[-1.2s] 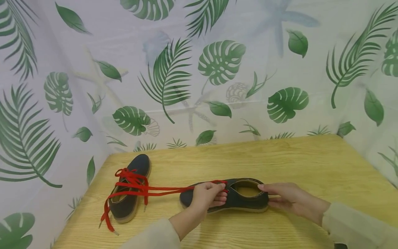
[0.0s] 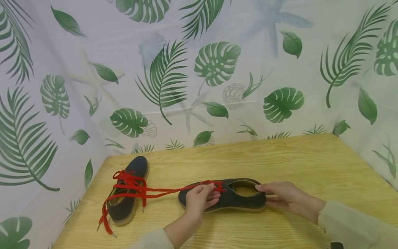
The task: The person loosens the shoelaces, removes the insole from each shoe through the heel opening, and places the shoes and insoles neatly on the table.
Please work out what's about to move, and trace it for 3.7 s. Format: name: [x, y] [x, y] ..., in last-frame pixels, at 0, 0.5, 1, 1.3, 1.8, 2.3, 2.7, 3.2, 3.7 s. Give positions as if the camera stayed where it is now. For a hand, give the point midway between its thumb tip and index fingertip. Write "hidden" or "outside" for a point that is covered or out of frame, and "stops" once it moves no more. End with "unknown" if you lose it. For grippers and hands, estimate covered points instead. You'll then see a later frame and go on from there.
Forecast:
untied red shoelace: [176, 190] [178, 187] [178, 188] [178, 188] [179, 188] [179, 182] [175, 172] [169, 166] [162, 169]
left hand: [220, 179] [213, 175] [218, 174] [220, 171] [212, 169] [206, 165] [191, 158] [170, 152] [142, 149]

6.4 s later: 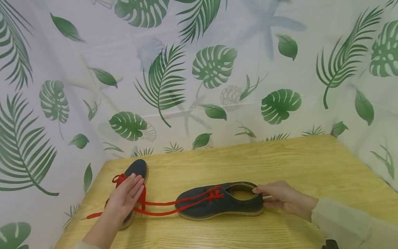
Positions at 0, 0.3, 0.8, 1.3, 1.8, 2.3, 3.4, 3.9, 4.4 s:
left hand: [147, 170] [170, 168] [202, 181] [219, 188] stops
right hand: [256, 185] [256, 184] [256, 185] [256, 185] [255, 184] [249, 172] [246, 187] [242, 192] [244, 185]

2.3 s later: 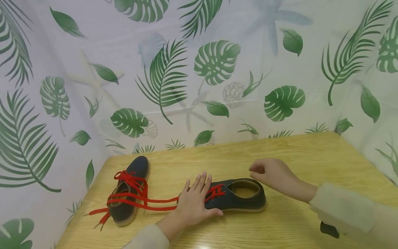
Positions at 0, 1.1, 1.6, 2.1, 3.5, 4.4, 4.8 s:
right hand: [251, 170] [248, 185] [244, 190] [246, 183] [242, 171] [262, 181] [271, 176]

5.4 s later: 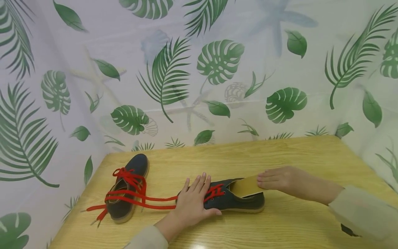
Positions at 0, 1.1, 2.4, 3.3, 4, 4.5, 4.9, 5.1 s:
tan insole: [248, 187] [267, 189] [266, 182] [341, 212] [344, 217] [339, 215] [325, 215] [325, 215]
right hand: [264, 180] [276, 176] [267, 180] [329, 200] [338, 213] [334, 213] [313, 193] [300, 182]

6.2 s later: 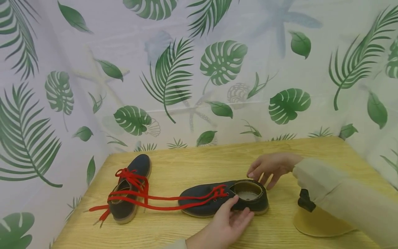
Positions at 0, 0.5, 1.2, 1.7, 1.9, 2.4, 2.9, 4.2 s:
navy shoe with red laces: [223, 198] [224, 198] [232, 190] [245, 180] [250, 177] [262, 173] [271, 171] [300, 168]
untied red shoelace: [162, 203] [162, 203] [168, 195] [174, 187] [179, 185] [189, 183] [198, 182] [225, 179]
left hand: [243, 197] [246, 192] [243, 194] [247, 183] [251, 179] [259, 172] [268, 168] [294, 167]
right hand: [250, 173] [246, 177] [254, 178] [263, 174] [268, 172] [279, 169] [288, 168] [315, 169]

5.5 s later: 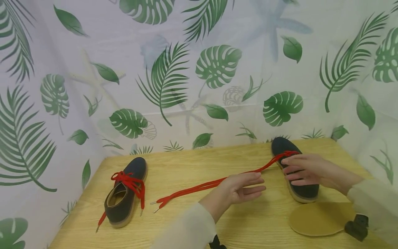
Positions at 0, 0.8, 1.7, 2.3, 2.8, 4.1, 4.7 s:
navy shoe with red laces: [126, 192] [126, 192] [126, 192] [126, 192] [126, 192] [137, 194] [147, 193]
left hand: [261, 170] [220, 170] [177, 171] [146, 166] [120, 178] [139, 192] [147, 189]
right hand: [281, 159] [250, 162] [211, 163] [180, 166] [160, 171] [154, 191] [164, 189]

